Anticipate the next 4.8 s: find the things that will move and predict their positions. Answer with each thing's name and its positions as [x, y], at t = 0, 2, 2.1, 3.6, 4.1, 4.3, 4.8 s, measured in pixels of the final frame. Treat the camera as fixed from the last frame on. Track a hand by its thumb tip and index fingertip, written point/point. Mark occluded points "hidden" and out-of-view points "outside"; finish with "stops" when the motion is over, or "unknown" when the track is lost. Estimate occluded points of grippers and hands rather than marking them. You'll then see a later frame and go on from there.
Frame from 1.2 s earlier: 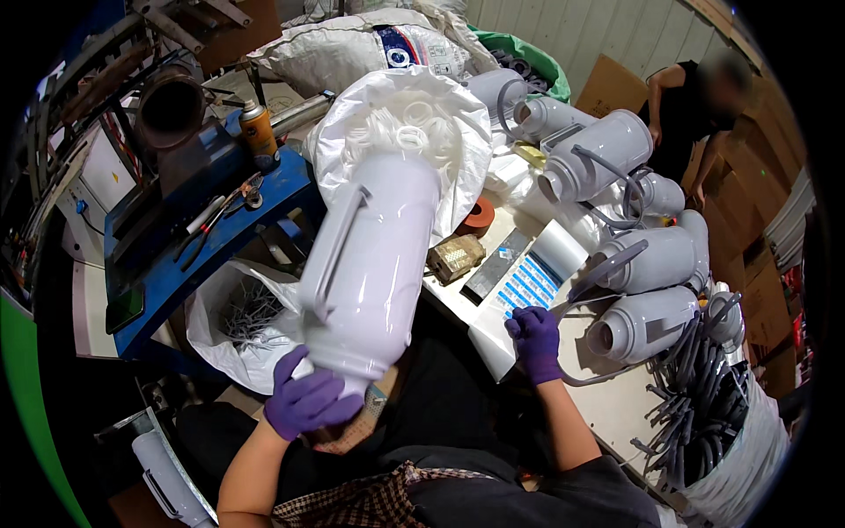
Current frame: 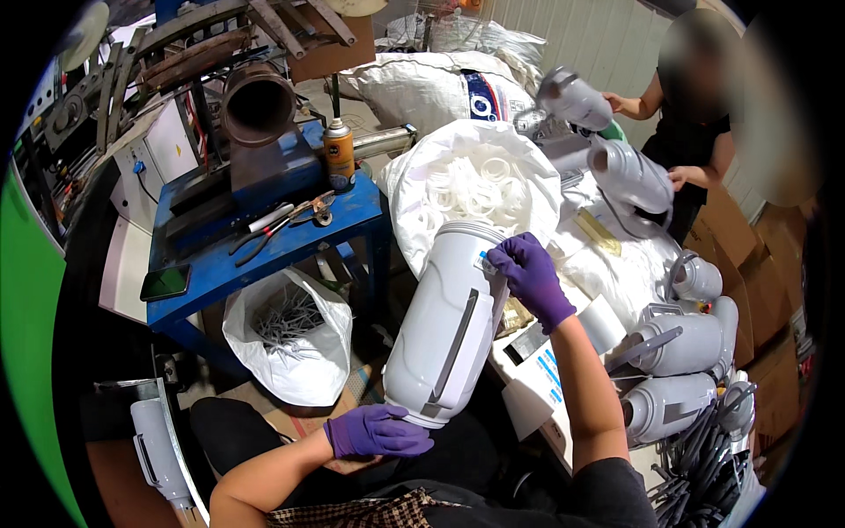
light grey thermos shell: [446, 323] [258, 109] stops
light grey thermos shell: [158, 449] [144, 456] [154, 451] [115, 435] [286, 372] [292, 370] [274, 350]
grey plastic sprue: hidden hidden hidden [112, 416] [307, 386] [309, 384] hidden
left hand: [395, 439]/[427, 449] [172, 459]/[175, 457] [206, 511]/[201, 509] [135, 423]/[102, 401] [322, 384]/[296, 357] [323, 385]/[306, 369] [330, 372]/[326, 354]
right hand: [491, 257]/[496, 263] [495, 270]/[485, 255] [480, 305]/[469, 289] [413, 433]/[405, 423] [331, 432]/[317, 399] [321, 428]/[304, 395] [339, 407]/[324, 375]

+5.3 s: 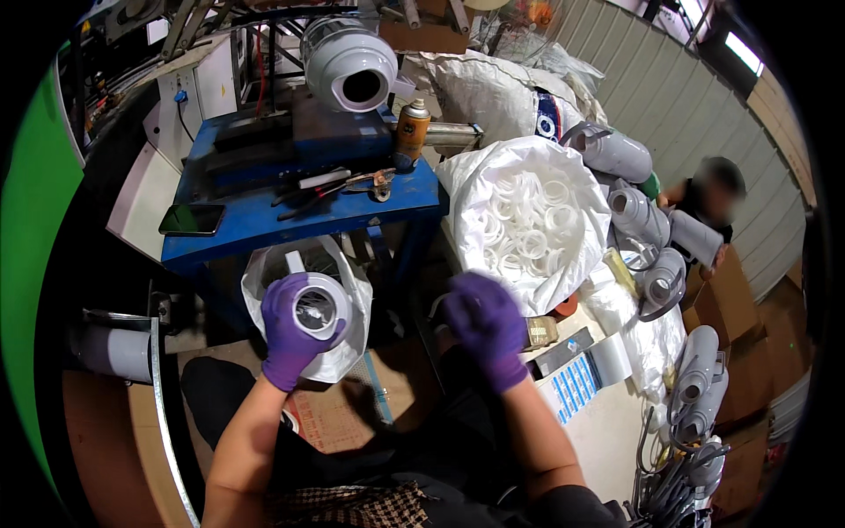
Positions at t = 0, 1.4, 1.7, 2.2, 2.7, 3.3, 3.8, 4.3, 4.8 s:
light grey thermos shell: [347, 63] [347, 63] [347, 63] [347, 63] [347, 63] [347, 63] [347, 63] [347, 63] [385, 117]
light grey thermos shell: [317, 304] [310, 351] [384, 375] [441, 353] [473, 341] [485, 344] [503, 346] [382, 287] [168, 226]
small blue and white sticker: hidden hidden hidden [563, 414] [561, 410] [555, 329] [518, 275] [426, 216] [173, 127]
left hand: [341, 321]/[313, 284] [364, 378]/[363, 347] [365, 384]/[371, 356] [378, 456]/[362, 443] [396, 439]/[415, 451] [400, 445]/[429, 456] [397, 440]/[429, 449] [267, 369]/[230, 304] [134, 367]/[111, 337]
right hand: [451, 302]/[459, 289] [357, 384]/[353, 380] [361, 401]/[353, 388] [554, 419]/[567, 408] [557, 417]/[563, 413] [563, 338]/[561, 334] [513, 279]/[529, 261] [492, 209]/[485, 194] [385, 238]/[407, 223]

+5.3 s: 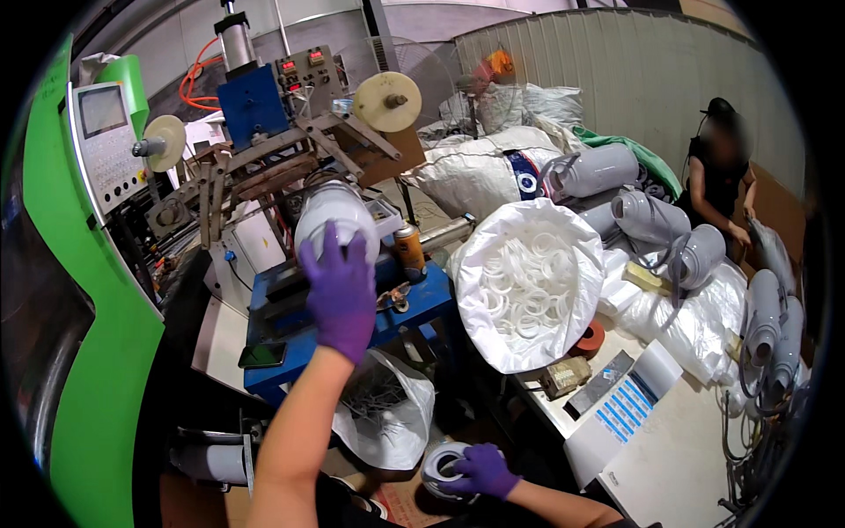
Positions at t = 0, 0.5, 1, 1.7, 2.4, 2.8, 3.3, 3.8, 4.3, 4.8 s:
light grey thermos shell: [448, 473] [446, 473] [470, 469] [454, 472] [417, 462] [414, 463] [385, 461] [367, 468] [361, 466] [362, 462]
light grey thermos shell: [335, 224] [341, 207] [268, 266] stops
grey curved carrying handle: hidden hidden hidden [726, 414] [701, 403] [495, 275] [378, 339] [433, 443] [345, 334] [349, 335]
left hand: [367, 271]/[361, 244] [362, 248]/[363, 232] [410, 363]/[440, 330] [430, 485]/[455, 463] [389, 389]/[391, 389] [368, 375]/[405, 374] [345, 373]/[356, 398] [396, 458]/[379, 439] [337, 365]/[384, 369] [346, 381]/[384, 380]
right hand: [446, 489]/[460, 476] [456, 486]/[444, 468] [511, 347]/[519, 328] [713, 445]/[731, 416] [741, 389]/[748, 387] [544, 346]/[532, 351] [436, 359]/[422, 369] [403, 385]/[388, 380] [418, 371]/[394, 353] [400, 375]/[390, 402]

